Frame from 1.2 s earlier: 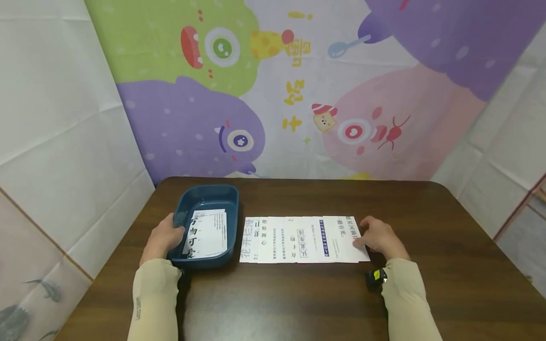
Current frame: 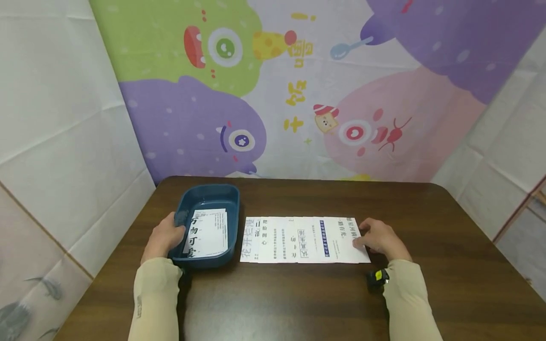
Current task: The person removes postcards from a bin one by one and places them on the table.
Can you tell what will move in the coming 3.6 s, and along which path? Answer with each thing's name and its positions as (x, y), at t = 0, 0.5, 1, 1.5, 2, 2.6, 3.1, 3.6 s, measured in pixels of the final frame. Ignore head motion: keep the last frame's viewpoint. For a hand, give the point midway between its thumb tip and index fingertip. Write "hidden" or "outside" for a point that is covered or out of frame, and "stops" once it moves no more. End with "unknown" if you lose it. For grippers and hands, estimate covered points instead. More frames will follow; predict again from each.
white postcard with dark green 万物可爱 calligraphy: (206, 232) (206, 232) (206, 232) (206, 232) (206, 232) (200, 230) (197, 225) (196, 223)
right hand: (351, 233) (351, 227) (352, 227) (335, 218) (201, 222) (208, 215) stops

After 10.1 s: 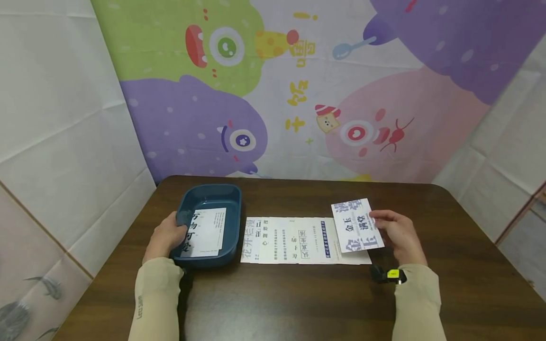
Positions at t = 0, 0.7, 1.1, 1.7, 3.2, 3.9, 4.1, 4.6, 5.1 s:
white postcard with purple 金玉满堂 lettering: (357, 224) (358, 230) (359, 235) (360, 238) stops
right hand: (365, 214) (366, 219) (365, 224) (367, 227) (366, 228) (364, 235) (364, 235) (362, 227) unknown

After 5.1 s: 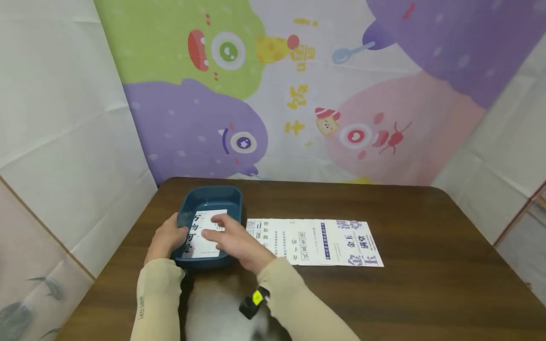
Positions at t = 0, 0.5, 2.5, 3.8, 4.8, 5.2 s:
white postcard with dark green 万物可爱 calligraphy: (205, 233) (202, 231) (204, 215) (234, 217) (248, 206) (260, 203)

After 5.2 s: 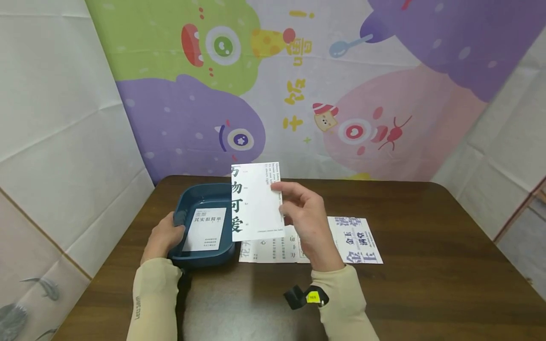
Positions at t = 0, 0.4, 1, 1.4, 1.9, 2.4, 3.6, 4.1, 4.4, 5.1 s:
white postcard with dark green 万物可爱 calligraphy: (257, 201) (267, 202) (281, 199) (293, 196) (309, 193) (325, 192) (364, 193) (385, 195) (385, 199) (372, 226)
right hand: (273, 195) (280, 189) (294, 183) (305, 180) (321, 178) (337, 176) (373, 176) (393, 180) (393, 184) (375, 209)

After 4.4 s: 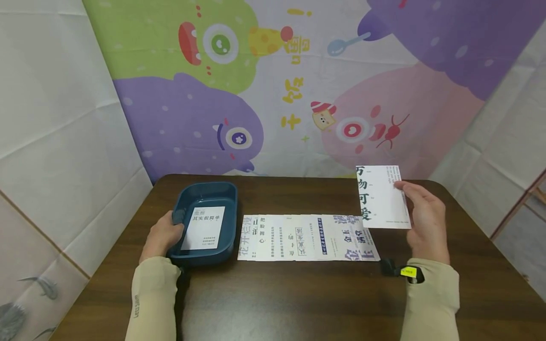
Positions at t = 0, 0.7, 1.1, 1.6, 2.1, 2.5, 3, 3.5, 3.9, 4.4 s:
white postcard with dark green 万物可爱 calligraphy: (383, 197) (370, 224) (366, 235) (365, 237) stops
right hand: (391, 182) (373, 207) (369, 217) (368, 219) (368, 226) (365, 233) (365, 232) (336, 207) (218, 220) (213, 209)

